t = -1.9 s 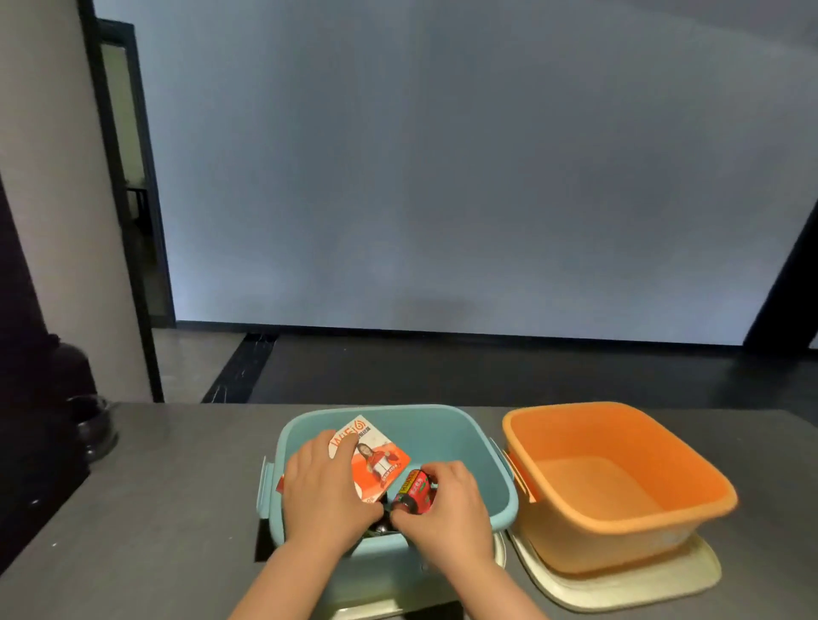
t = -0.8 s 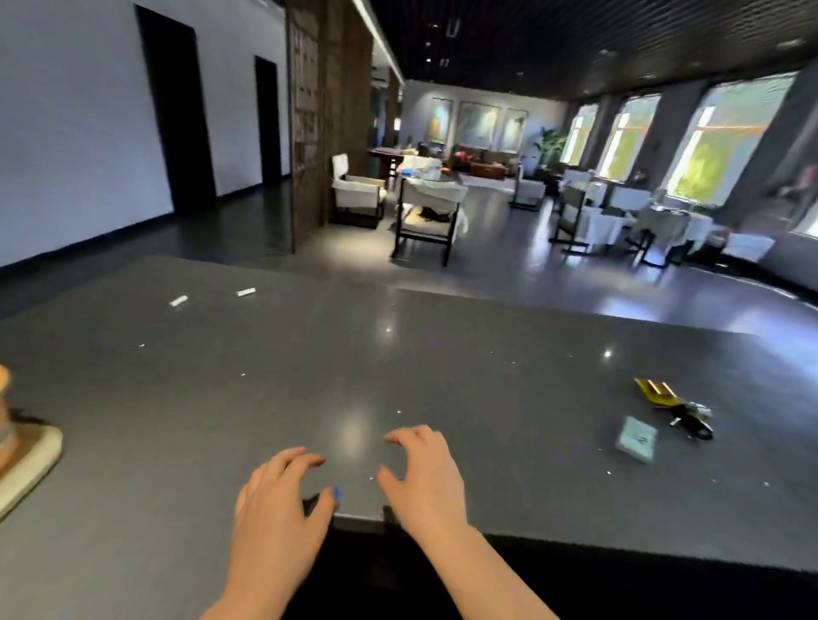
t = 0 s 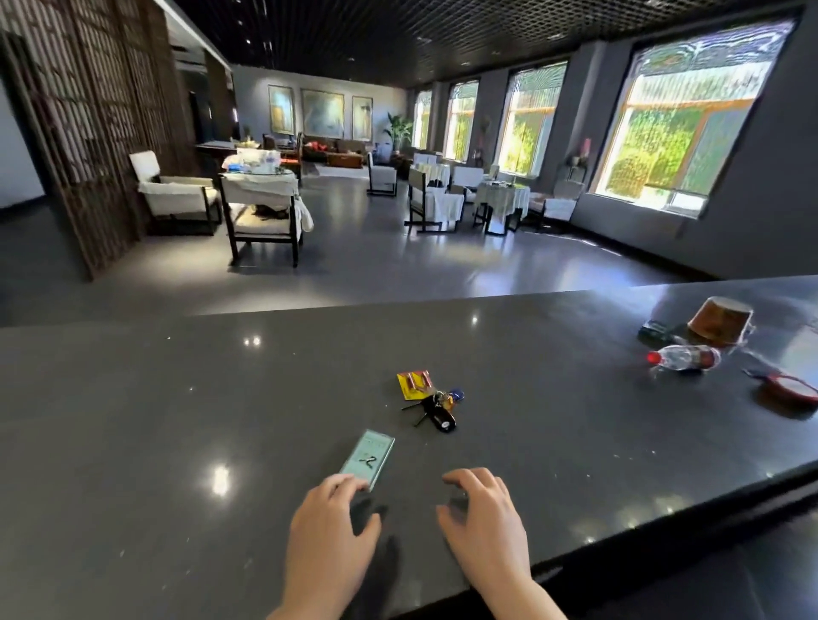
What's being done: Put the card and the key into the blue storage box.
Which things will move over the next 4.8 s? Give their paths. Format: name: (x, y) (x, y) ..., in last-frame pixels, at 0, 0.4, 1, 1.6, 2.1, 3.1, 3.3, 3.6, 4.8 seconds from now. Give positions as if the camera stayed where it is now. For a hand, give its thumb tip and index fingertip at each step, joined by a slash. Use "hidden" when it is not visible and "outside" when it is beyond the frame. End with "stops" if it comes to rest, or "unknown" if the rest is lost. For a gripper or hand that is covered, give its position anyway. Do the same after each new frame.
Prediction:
pale green card: (368, 459) (368, 459) (376, 435) (332, 462) outside hidden hidden hidden hidden
bunch of keys with black fob: (437, 409) (437, 409) (436, 407) (404, 448) outside hidden hidden hidden hidden
left hand: (381, 509)/(376, 475) (404, 452)/(388, 415) (391, 445)/(370, 416) (346, 461)/(312, 449) outside unknown
right hand: (439, 500)/(439, 471) (435, 435)/(441, 403) (426, 413)/(437, 380) (392, 428)/(393, 420) outside/(137, 613) unknown

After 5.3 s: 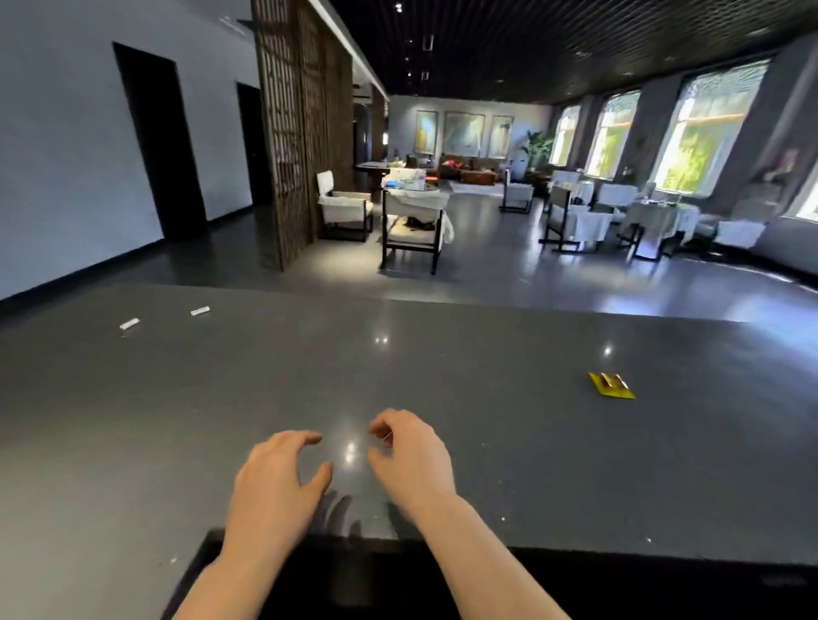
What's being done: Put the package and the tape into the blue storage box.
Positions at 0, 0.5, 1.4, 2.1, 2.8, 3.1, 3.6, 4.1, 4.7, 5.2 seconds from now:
yellow and red battery package: (611, 385) (611, 385) (608, 388) (708, 433) outside outside outside outside outside outside
left hand: (329, 462)/(319, 434) (657, 431)/(646, 408) (624, 397)/(598, 363) (734, 446)/(697, 408) outside outside outside outside outside outside
right hand: (371, 444)/(367, 427) (695, 440)/(688, 427) (669, 400)/(671, 396) (804, 442)/(804, 436) outside outside outside outside outside outside

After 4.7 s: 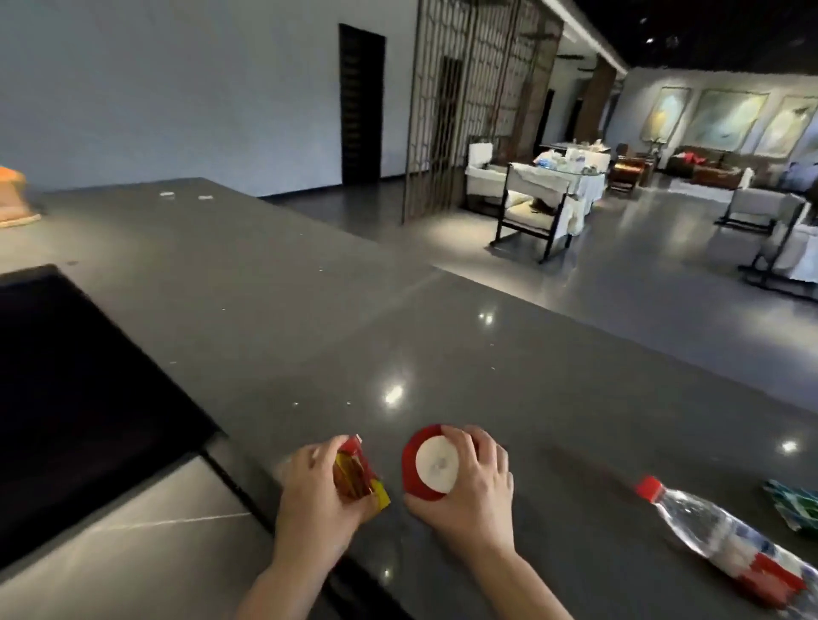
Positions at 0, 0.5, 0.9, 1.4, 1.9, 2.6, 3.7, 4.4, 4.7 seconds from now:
yellow and red battery package: (358, 474) (23, 450) outside outside outside outside outside outside outside
red tape roll: (436, 463) (94, 400) outside outside outside outside outside outside outside
left hand: (386, 498)/(352, 437) (49, 451)/outside outside outside outside outside outside outside outside
right hand: (405, 491)/(438, 426) (52, 442)/(86, 370) outside outside outside outside outside outside outside

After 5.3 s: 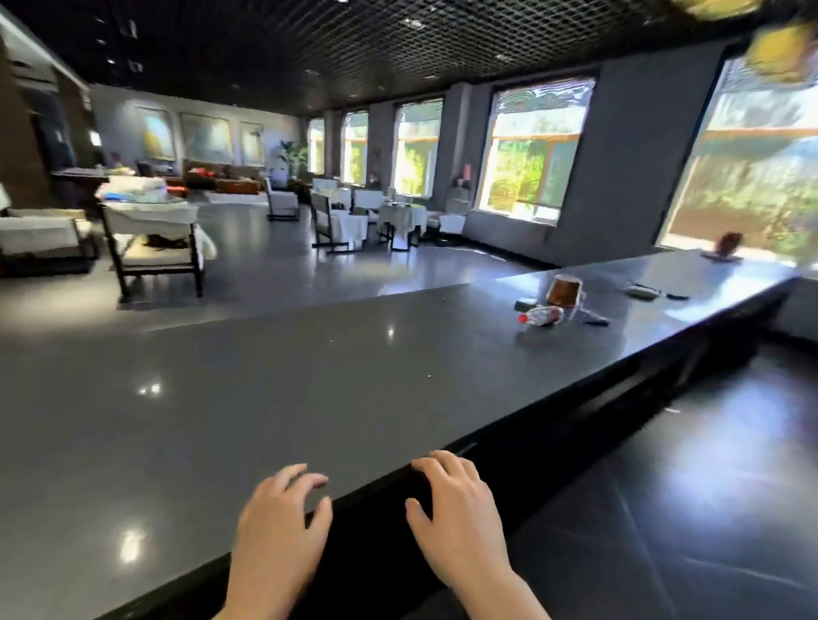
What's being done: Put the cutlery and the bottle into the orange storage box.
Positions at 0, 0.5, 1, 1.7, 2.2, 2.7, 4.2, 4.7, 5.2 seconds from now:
wrapped white plastic fork: hidden hidden (537, 309) (537, 309) (537, 309) (537, 309) (555, 308) (570, 284) (573, 284)
wrapped white plastic fork: hidden hidden (582, 313) (582, 313) (582, 313) (582, 313) (584, 316) (588, 292) (581, 286)
left hand: (329, 490)/(331, 470) (583, 422)/(582, 410) (597, 354)/(597, 347) (639, 325)/(636, 320) (599, 306)/(596, 301) (592, 317)/(582, 310) (555, 311)/(556, 307) (574, 289)/(572, 287) (578, 289)/(579, 289)
right hand: (407, 492)/(408, 448) (662, 445)/(665, 419) (647, 365)/(652, 350) (681, 336)/(681, 326) (632, 308)/(629, 300) (593, 307)/(587, 304) (580, 319)/(576, 307) (584, 292)/(584, 284) (583, 288)/(582, 284)

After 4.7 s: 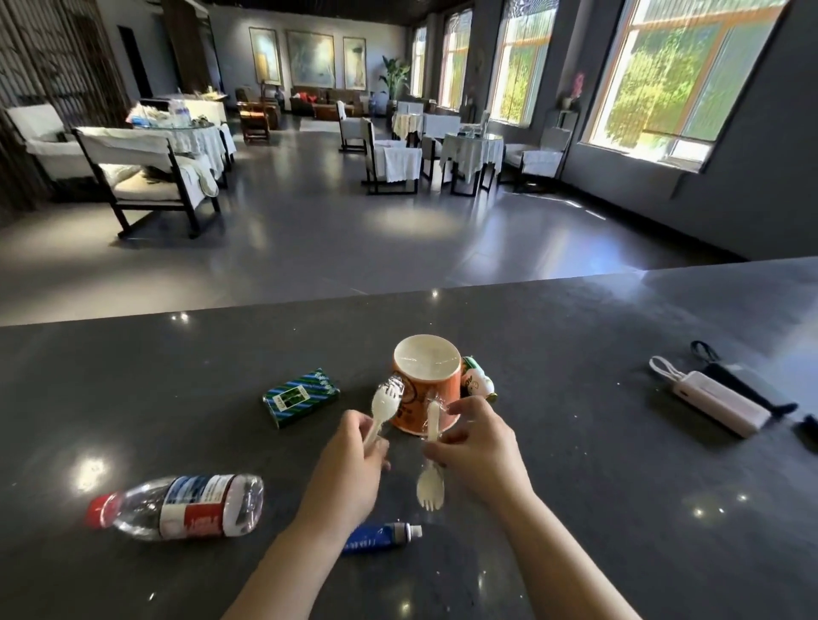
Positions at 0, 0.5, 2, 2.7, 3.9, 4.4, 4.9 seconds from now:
wrapped white plastic fork: (381, 412) (414, 403) (230, 494) hidden hidden hidden hidden
wrapped white plastic fork: (432, 456) (430, 420) (260, 489) hidden hidden hidden hidden
small white bottle with gold cap: (477, 381) (477, 381) (364, 464) hidden hidden hidden hidden
left hand: (386, 434)/(382, 426) (421, 426)/(425, 429) (241, 525)/(234, 511) unknown
right hand: (424, 449)/(446, 416) (455, 418)/(469, 398) (351, 478)/(368, 451) unknown

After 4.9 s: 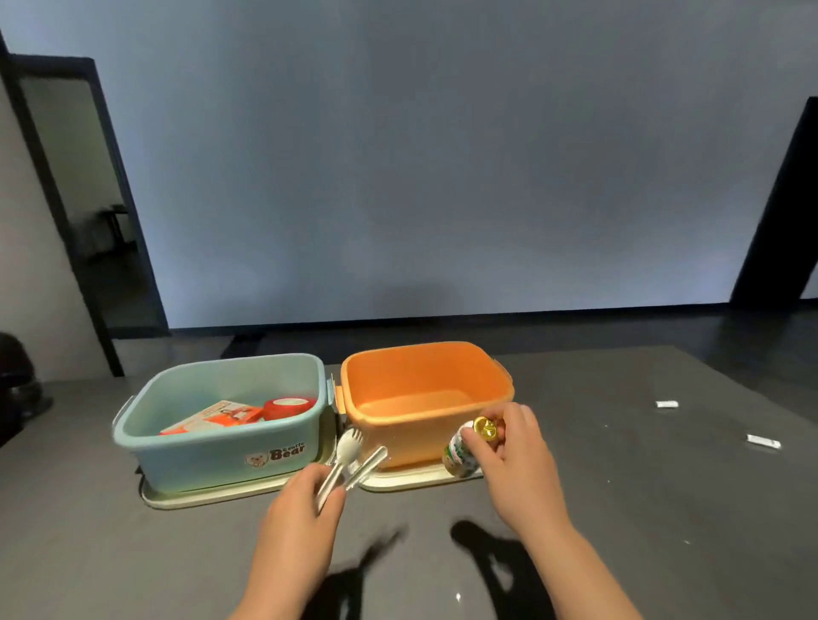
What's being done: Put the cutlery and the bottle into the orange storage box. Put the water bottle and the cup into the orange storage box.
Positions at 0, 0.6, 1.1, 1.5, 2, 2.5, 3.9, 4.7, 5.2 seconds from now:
wrapped white plastic fork: (366, 468) (380, 430) (388, 408) (388, 408) hidden hidden hidden hidden hidden
small white bottle with gold cap: (469, 446) (419, 378) (380, 411) (383, 408) hidden hidden hidden hidden hidden
left hand: (341, 485)/(345, 488) (391, 380)/(385, 368) (365, 410)/(376, 397) (367, 424)/(379, 411) (500, 532)/(510, 520) unknown
right hand: (464, 425)/(479, 424) (413, 373)/(424, 365) (376, 404)/(386, 397) (413, 399)/(416, 387) (592, 554)/(599, 530) unknown

